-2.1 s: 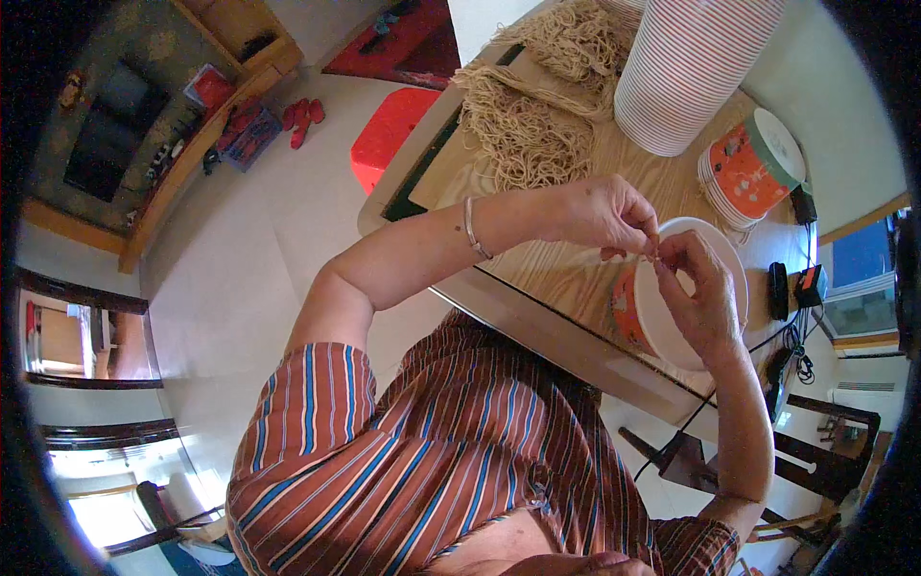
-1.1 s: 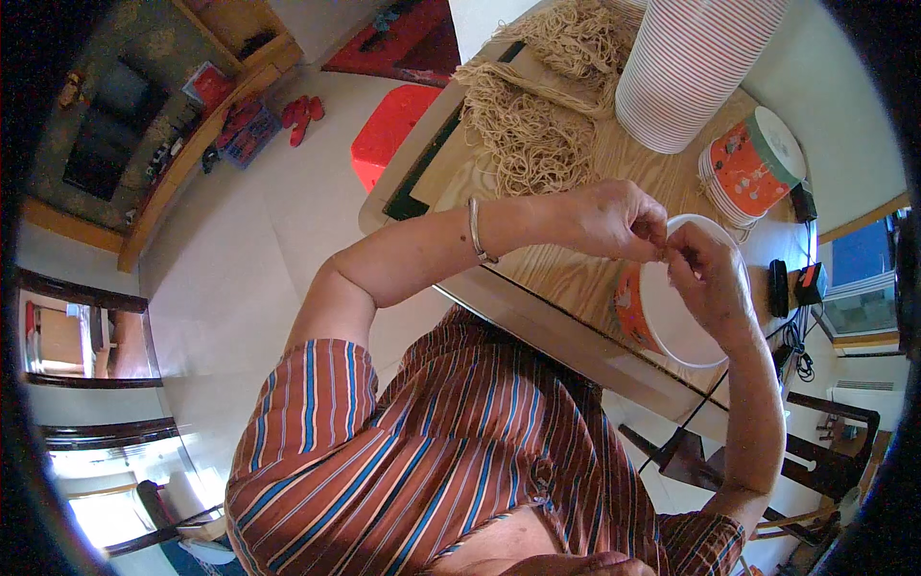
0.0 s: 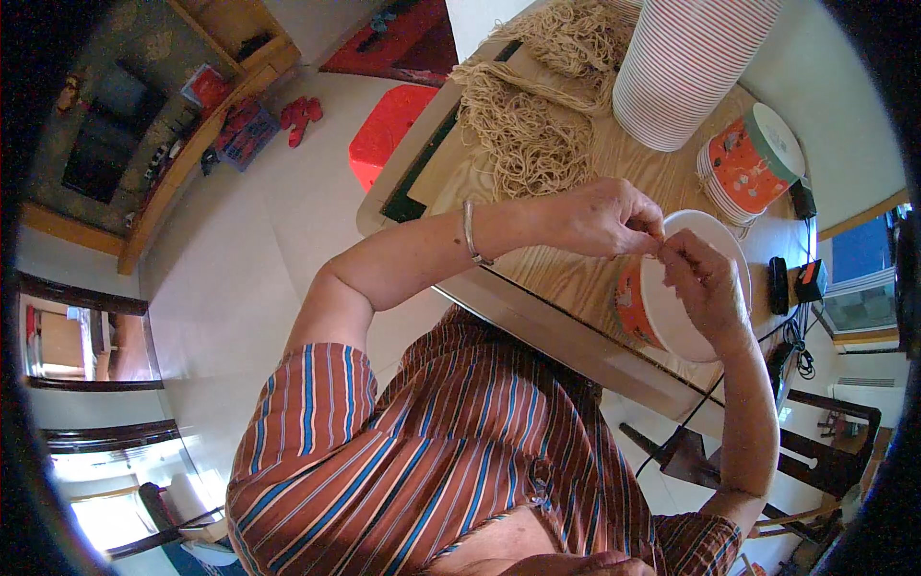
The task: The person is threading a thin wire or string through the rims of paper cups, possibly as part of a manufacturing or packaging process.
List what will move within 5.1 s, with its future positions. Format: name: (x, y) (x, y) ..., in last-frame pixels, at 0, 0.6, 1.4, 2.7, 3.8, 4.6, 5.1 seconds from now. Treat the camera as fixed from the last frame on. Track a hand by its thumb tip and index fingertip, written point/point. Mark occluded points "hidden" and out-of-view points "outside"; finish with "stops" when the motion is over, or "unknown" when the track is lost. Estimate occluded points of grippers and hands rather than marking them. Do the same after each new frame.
orange patterned paper cup: (679, 288) (678, 287) (678, 290) (676, 293) (687, 303) (686, 310) (684, 327)
piece of tan twine: (663, 242) (666, 246) (665, 252) (665, 251) (703, 244) (647, 246) (647, 266)
left hand: (659, 253)/(652, 252) (657, 256)/(653, 251) (649, 258)/(650, 252) (652, 258)/(658, 245) (656, 256)/(648, 246) (649, 234)/(642, 240) (645, 265)/(639, 267)
right hand: (667, 252)/(664, 259) (673, 246)/(672, 252) (679, 255)/(684, 254) (673, 248)/(677, 251) (737, 251)/(742, 231) (719, 258)/(711, 264) (735, 332)/(743, 336)

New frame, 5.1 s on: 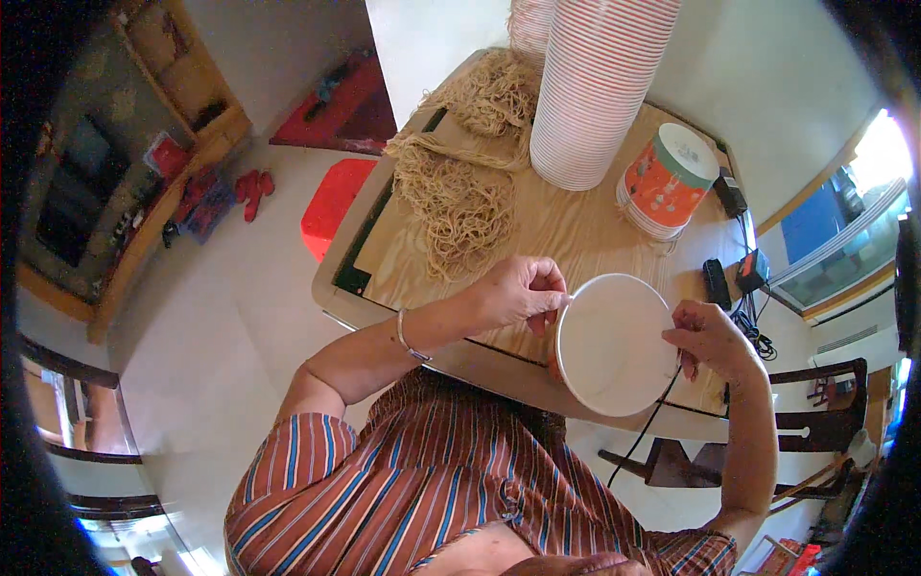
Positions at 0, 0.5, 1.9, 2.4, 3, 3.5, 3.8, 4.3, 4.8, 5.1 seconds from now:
orange patterned paper cup: (614, 344) (715, 213) (697, 141) (687, 159) (680, 171) (677, 174) (677, 175) (680, 176) (679, 177) (671, 172)
left hand: (566, 297)/(562, 300) (671, 188)/(665, 172) (637, 177)/(660, 153) (626, 203)/(647, 182) (617, 215)/(638, 197) (612, 217)/(633, 199) (612, 219)/(634, 200) (614, 200)/(630, 175) (617, 211)/(627, 183) (611, 212)/(621, 182)
right hand: (668, 337)/(677, 339) (771, 241)/(780, 245) (716, 195)/(721, 189) (710, 207)/(714, 195) (700, 222)/(705, 206) (698, 221)/(703, 204) (699, 222)/(704, 205) (708, 214)/(709, 203) (703, 208)/(703, 199) (695, 207)/(694, 201)

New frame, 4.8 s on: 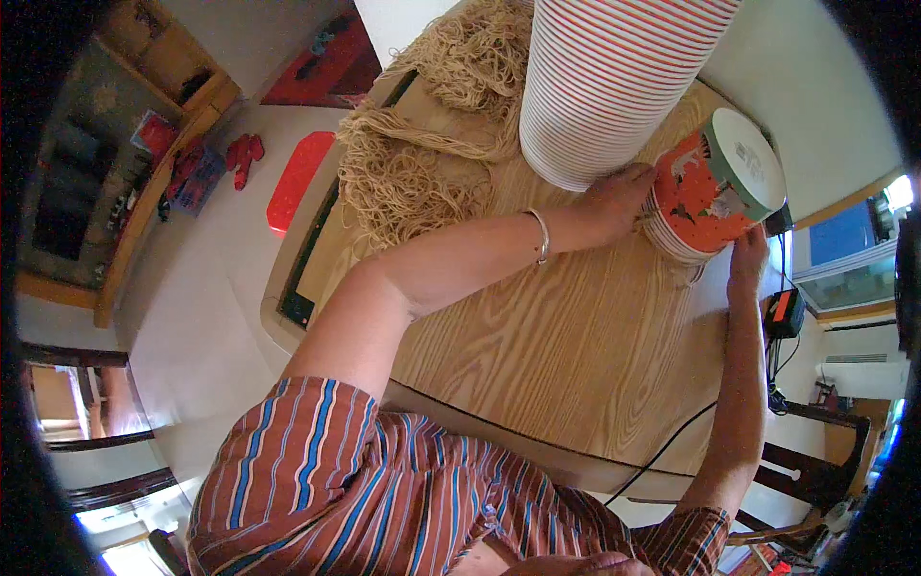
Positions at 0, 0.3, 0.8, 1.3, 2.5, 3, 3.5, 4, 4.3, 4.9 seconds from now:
orange patterned paper cup: hidden hidden hidden hidden hidden (474, 162) (461, 316) (497, 305) (474, 306) (331, 273)
orange patterned paper cup: hidden hidden hidden hidden hidden (555, 254) (562, 297) (584, 293) (608, 260) (601, 207)
left hand: (633, 215)/(650, 178) (626, 213)/(643, 174) (685, 149)/(714, 77) unknown
right hand: (740, 219)/(741, 206) (731, 215)/(730, 206) (622, 296)/(629, 280) (612, 245)/(620, 224) (681, 144)/(670, 100) (560, 281)/(538, 232) (530, 348)/(531, 350) (575, 330)/(570, 345) (641, 287)/(631, 280) (579, 277)/(582, 263)

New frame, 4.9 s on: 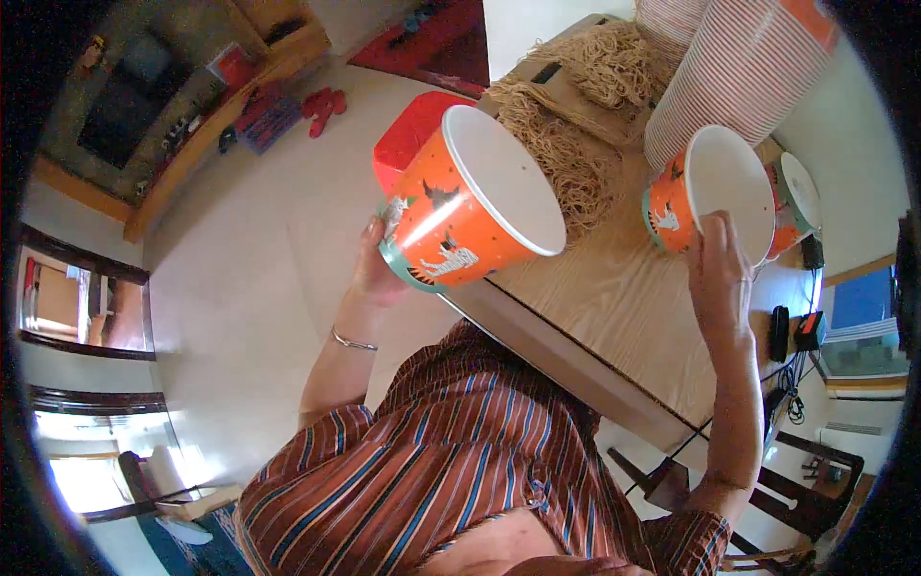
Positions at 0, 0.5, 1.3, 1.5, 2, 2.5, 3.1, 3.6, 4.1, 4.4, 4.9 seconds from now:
orange patterned paper cup: (472, 199) (545, 255) (689, 314) (682, 311) (681, 322) stops
orange patterned paper cup: (708, 196) (682, 195) stops
piece of tan twine: hidden hidden hidden hidden hidden (558, 293) (647, 283) (716, 276) (694, 306) (685, 304) (677, 323)
left hand: (370, 219)/(419, 194) (446, 232)/(504, 220) (501, 195)/(500, 192) (504, 183)/(500, 175) (489, 193)/(485, 186) (544, 296)/(547, 281) (552, 232)/(565, 225) (625, 234)/(636, 223) (683, 311)/(684, 294) (666, 306)/(671, 290) (652, 270)/(658, 249)
right hand: (697, 235)/(702, 224) (676, 238)/(678, 217) (747, 313)/(745, 317) (740, 306)/(739, 308) (725, 339)/(726, 329) (561, 321)/(569, 269) (728, 345)/(731, 341) (799, 350)/(801, 338) (687, 316)/(704, 279) (691, 312)/(694, 304) (681, 330)/(683, 333)

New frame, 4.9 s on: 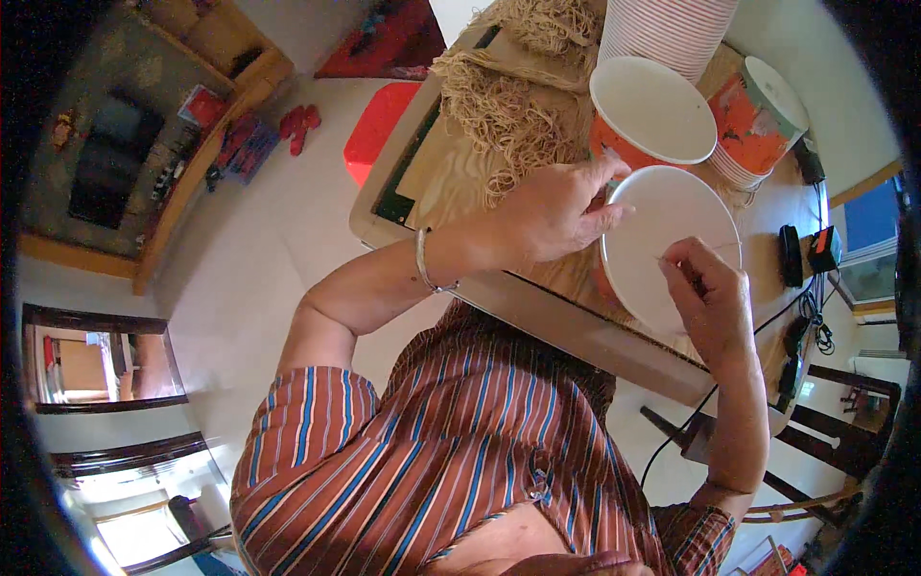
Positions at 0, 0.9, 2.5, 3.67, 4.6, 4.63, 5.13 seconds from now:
piece of tan twine: (665, 259) (651, 227) (664, 243) (635, 242) (629, 241) (629, 241) (623, 235)
left hand: (622, 205)/(626, 182) (640, 191)/(634, 189) (644, 235)/(640, 228) (611, 236)/(619, 220) (607, 242)/(618, 224) (607, 242)/(618, 225) (604, 240)/(612, 230)
right hand: (671, 267)/(674, 270) (667, 251)/(662, 258) (669, 258)/(673, 254) (645, 247)/(647, 255) (641, 244)/(638, 257) (640, 243)/(637, 256) (632, 238)/(637, 251)

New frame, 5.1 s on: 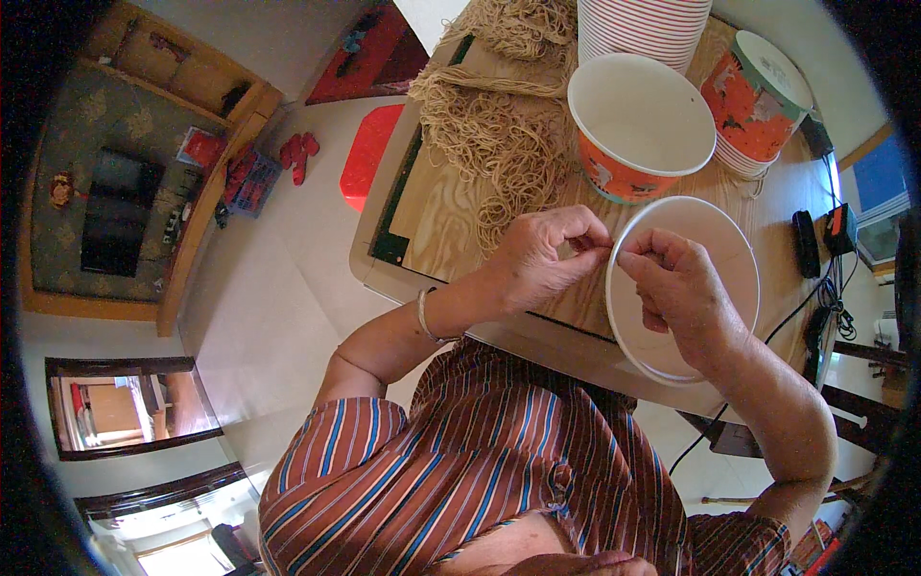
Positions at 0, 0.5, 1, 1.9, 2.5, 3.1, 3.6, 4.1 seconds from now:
orange patterned paper cup: (682, 289) (682, 289) (682, 289) (682, 289) (682, 289) (682, 289) (678, 308) (670, 318)
piece of tan twine: (614, 251) (614, 250) (615, 247) (639, 225) (650, 218) (644, 258) (624, 215) hidden
left hand: (596, 257)/(603, 246) (599, 257)/(603, 242) (596, 256)/(601, 243) (632, 221)/(631, 210) (653, 218)/(651, 205) (634, 222)/(656, 189) (608, 172)/(615, 171) (708, 276)/(722, 270)
right hand: (623, 254)/(629, 267) (621, 252)/(625, 265) (622, 252)/(627, 262) (624, 266)/(626, 256) (643, 273)/(632, 231) (645, 246)/(656, 255) (617, 291)/(627, 291) (614, 283)/(627, 277)

